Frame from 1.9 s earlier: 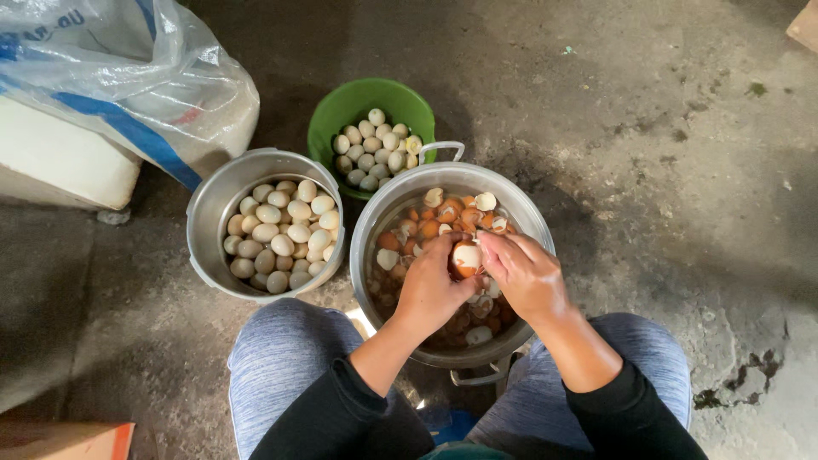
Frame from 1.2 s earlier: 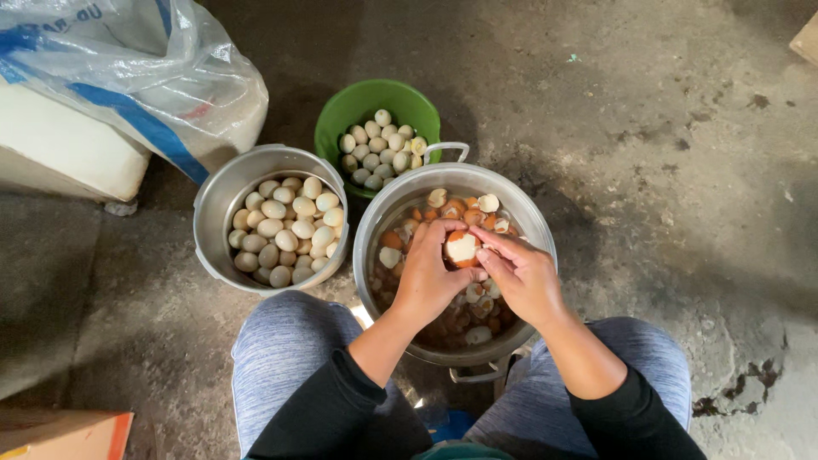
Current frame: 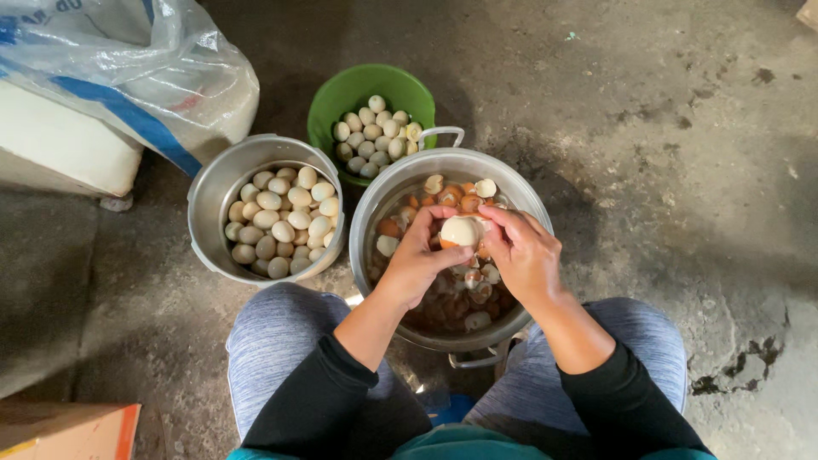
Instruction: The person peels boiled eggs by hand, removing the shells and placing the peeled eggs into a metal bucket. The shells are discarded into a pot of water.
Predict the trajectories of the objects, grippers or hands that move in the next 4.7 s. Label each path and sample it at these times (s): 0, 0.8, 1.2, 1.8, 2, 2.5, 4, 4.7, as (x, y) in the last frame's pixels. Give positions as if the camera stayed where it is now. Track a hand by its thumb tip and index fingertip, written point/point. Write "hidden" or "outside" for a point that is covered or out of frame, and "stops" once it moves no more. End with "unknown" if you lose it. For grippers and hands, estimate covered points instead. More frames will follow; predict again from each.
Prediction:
boiled egg: (460, 234) (465, 241) (460, 232) (458, 241) (454, 241) (428, 263) hidden hidden
left hand: (469, 251)/(459, 214) (472, 264)/(471, 222) (462, 250)/(464, 216) (466, 244)/(466, 222) (445, 225)/(458, 227) (400, 213)/(395, 196) (374, 234)/(376, 225) (412, 241)/(415, 230)
right hand: (488, 225)/(486, 206) (487, 244)/(482, 221) (501, 239)/(497, 223) (480, 266)/(482, 228) (488, 249)/(492, 219) (420, 249)/(419, 245) (429, 219)/(438, 197) (419, 259)/(418, 243)

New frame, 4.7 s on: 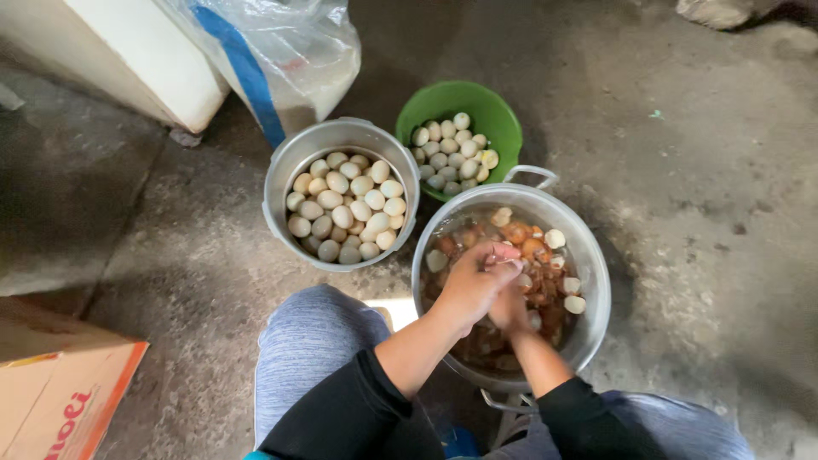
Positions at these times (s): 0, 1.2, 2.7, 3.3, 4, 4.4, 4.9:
left hand: (516, 268)/(518, 258) (541, 306)/(542, 292) (543, 307)/(550, 283) (558, 308)/(560, 277) (565, 310)/(562, 271) (567, 308)/(556, 270) (562, 301)/(555, 266)
right hand: (479, 280)/(479, 264) (461, 336)/(462, 320) (555, 324)/(567, 313) (563, 310)/(572, 287) (576, 306)/(570, 283) (567, 311)/(571, 275) (568, 311)/(574, 276)

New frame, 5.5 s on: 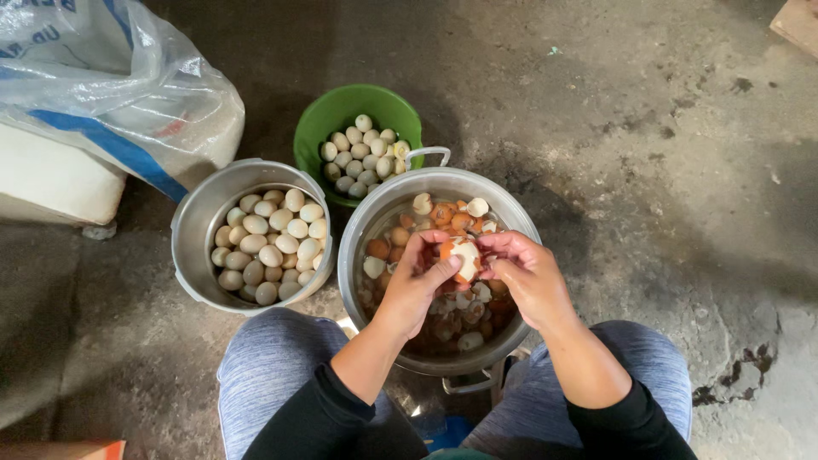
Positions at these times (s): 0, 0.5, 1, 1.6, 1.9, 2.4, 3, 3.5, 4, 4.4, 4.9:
boiled egg: (461, 259) (460, 259) (450, 259) (447, 268) (448, 270) (447, 259) (447, 257) (439, 249) (434, 252) (451, 257) (409, 239)
left hand: (455, 258)/(449, 239) (460, 268)/(452, 241) (438, 254)/(451, 240) (456, 289)/(452, 251) (455, 290)/(452, 253) (450, 283)/(445, 242) (464, 281)/(449, 238) (426, 236)/(448, 240) (414, 231)/(452, 254) (412, 245)/(405, 228) (320, 258)/(315, 238)
right hand: (491, 260)/(479, 240) (479, 275)/(470, 238) (493, 266)/(480, 243) (484, 253)/(478, 240) (470, 262)/(467, 252) (493, 235)/(487, 224) (467, 271)/(470, 247) (506, 245)/(506, 233) (481, 261)/(479, 247) (454, 232)/(437, 237) (395, 245)/(400, 227)

